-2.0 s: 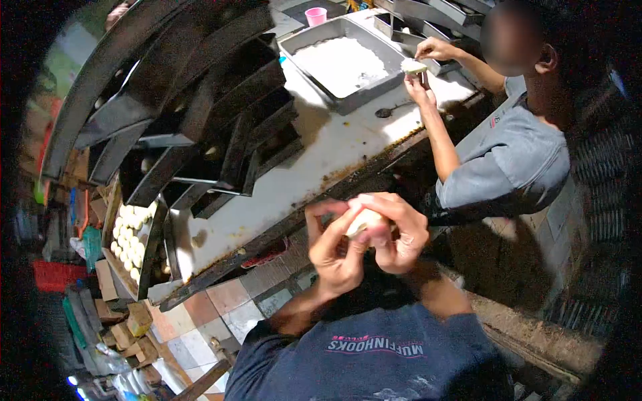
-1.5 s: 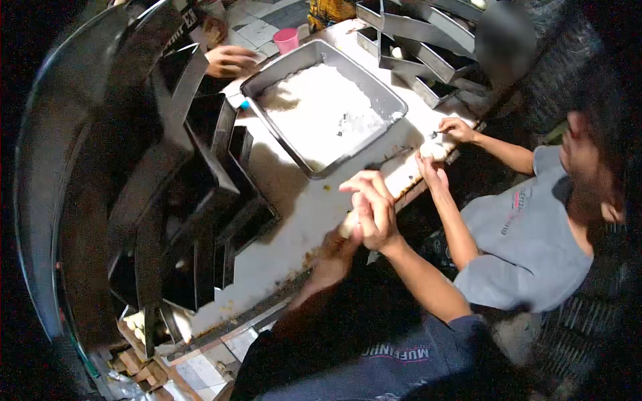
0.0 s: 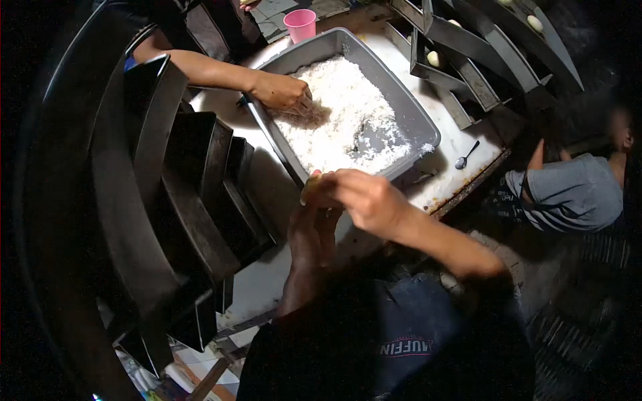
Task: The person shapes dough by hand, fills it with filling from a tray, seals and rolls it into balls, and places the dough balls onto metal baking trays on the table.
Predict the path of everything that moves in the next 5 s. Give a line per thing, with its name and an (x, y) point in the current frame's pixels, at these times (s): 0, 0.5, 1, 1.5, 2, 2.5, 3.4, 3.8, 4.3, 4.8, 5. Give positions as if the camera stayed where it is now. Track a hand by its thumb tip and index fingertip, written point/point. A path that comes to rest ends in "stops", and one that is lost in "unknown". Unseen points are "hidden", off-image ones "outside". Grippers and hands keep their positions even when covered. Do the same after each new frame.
pale dough ball: (312, 188) (334, 274) outside outside outside outside hidden hidden hidden hidden hidden
pale dough ball: hidden hidden hidden (143, 295) (143, 295) (143, 295) (143, 295) (149, 283) (224, 386) outside (357, 368)
left hand: (307, 191)/(314, 174) (336, 298)/(326, 265) outside outside outside outside/(218, 394) (160, 356)/(153, 350) (146, 286)/(147, 287) (225, 390)/(188, 375) outside (368, 387)/(367, 365)
right hand: (338, 201)/(328, 188) (361, 279)/(356, 261) outside outside outside outside unknown

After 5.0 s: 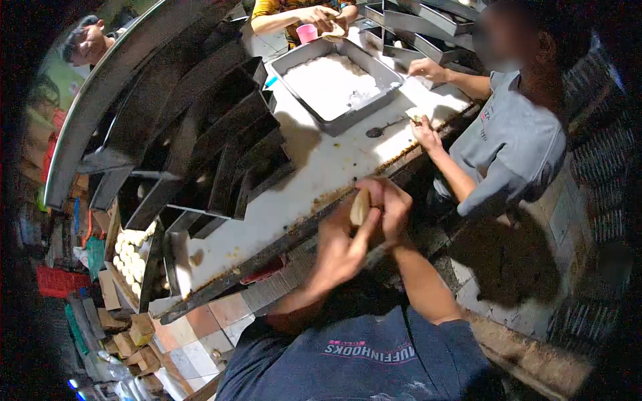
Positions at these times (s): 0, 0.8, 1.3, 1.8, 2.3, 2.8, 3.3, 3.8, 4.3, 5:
pale dough ball: (360, 207) (303, 143) (309, 133) (304, 113) (302, 123) (329, 168) (252, 301) (168, 346) (158, 335) (123, 222)
left hand: (373, 215)/(369, 197) (294, 133)/(303, 131) (304, 124)/(305, 121) (296, 107)/(297, 104) (298, 118)/(305, 113) (355, 183)/(322, 154) (247, 324)/(241, 295) (165, 357)/(157, 334) (163, 340)/(127, 314) (181, 213)/(173, 198)
right hand: (369, 185)/(364, 185) (319, 98)/(315, 94) (315, 106)/(314, 106) (312, 86)/(307, 85) (321, 134)/(314, 121) (334, 168)/(339, 156) (262, 304)/(258, 285) (164, 350)/(154, 342) (162, 335)/(144, 329) (100, 229)/(96, 213)

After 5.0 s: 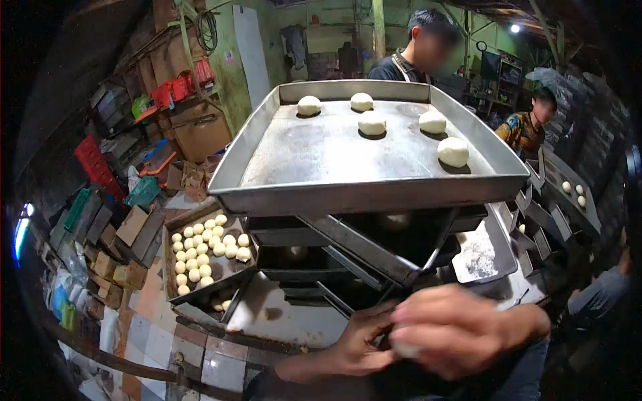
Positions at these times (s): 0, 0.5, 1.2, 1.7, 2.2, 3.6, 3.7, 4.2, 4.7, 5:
pale dough ball: (405, 343) (375, 148) stops
pale dough ball: (207, 282) (207, 282) (201, 276) (374, 369) (473, 349) (449, 268) (448, 271) (437, 333) (377, 396) outside
left hand: (412, 340)/(413, 325) (324, 356)/(326, 346) (207, 274)/(201, 278) (375, 383)/(371, 341) (485, 354)/(481, 349) (447, 263)/(448, 261) (450, 267)/(452, 266) (435, 330)/(439, 317) outside/(366, 369) outside
right hand: (412, 352)/(399, 330) (410, 122)/(414, 142) (270, 351)/(262, 336) (369, 382)/(381, 361) (487, 339)/(481, 337) (467, 255)/(465, 248) (463, 278)/(458, 271) (455, 333)/(455, 323) (397, 400)/(400, 398) outside

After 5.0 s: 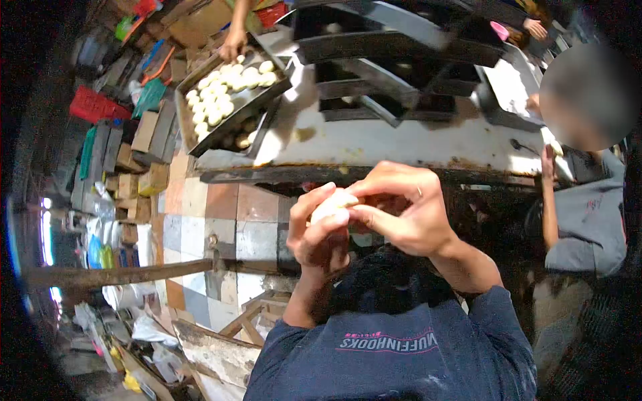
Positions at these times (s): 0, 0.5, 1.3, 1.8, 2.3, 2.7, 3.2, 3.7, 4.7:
pale dough ball: (332, 208) (231, 207) outside outside outside outside stops
pale dough ball: (225, 108) (225, 108) (225, 108) (225, 108) (225, 108) (228, 108) (418, 158) (556, 208) (501, 91)
left hand: (353, 228)/(341, 210) (209, 235)/(228, 214) (439, 93)/(433, 90) (425, 19)/outside unknown
right hand: (349, 212)/(347, 192) (239, 209)/(236, 191) (418, 46)/(386, 18) outside unknown

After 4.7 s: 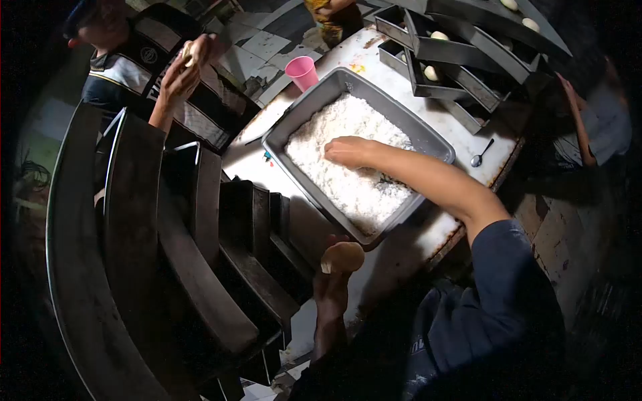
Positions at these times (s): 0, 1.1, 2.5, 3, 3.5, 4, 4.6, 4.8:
pale dough ball: (342, 258) (334, 206) outside outside outside outside outside outside
left hand: (337, 259)/(332, 237) (333, 206)/(335, 188) outside outside (249, 388)/(251, 385) (256, 381)/(258, 378) (252, 388)/(261, 385) (278, 400)/(280, 395)
right hand: (336, 153)/(331, 153) (372, 221)/(342, 206) outside outside (369, 249)/(366, 242) (357, 163)/(356, 158) unknown

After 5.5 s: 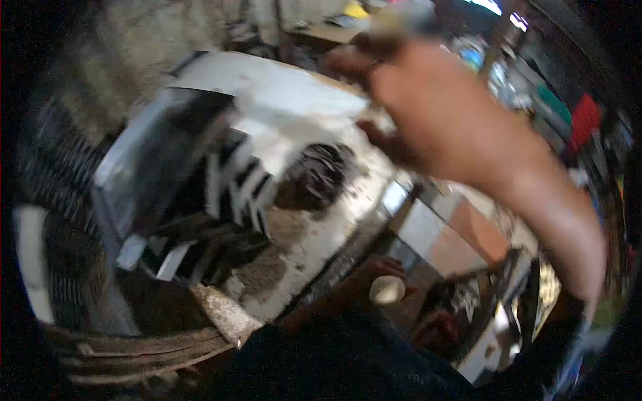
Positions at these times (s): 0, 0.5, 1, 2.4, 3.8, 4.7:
pale dough ball: (386, 291) (342, 278) hidden (509, 281) (497, 315) (489, 374)
metal baking tray: (160, 165) (176, 158) hidden outside outside outside
left hand: (406, 296)/(396, 291) (363, 275)/(353, 273) (413, 255)/(419, 243) (507, 306)/(507, 311) (493, 333)/(492, 336) (485, 388)/(482, 383)
right hand: (388, 122)/(359, 80) (249, 133)/(220, 122) (544, 324)/(562, 324) outside outside outside

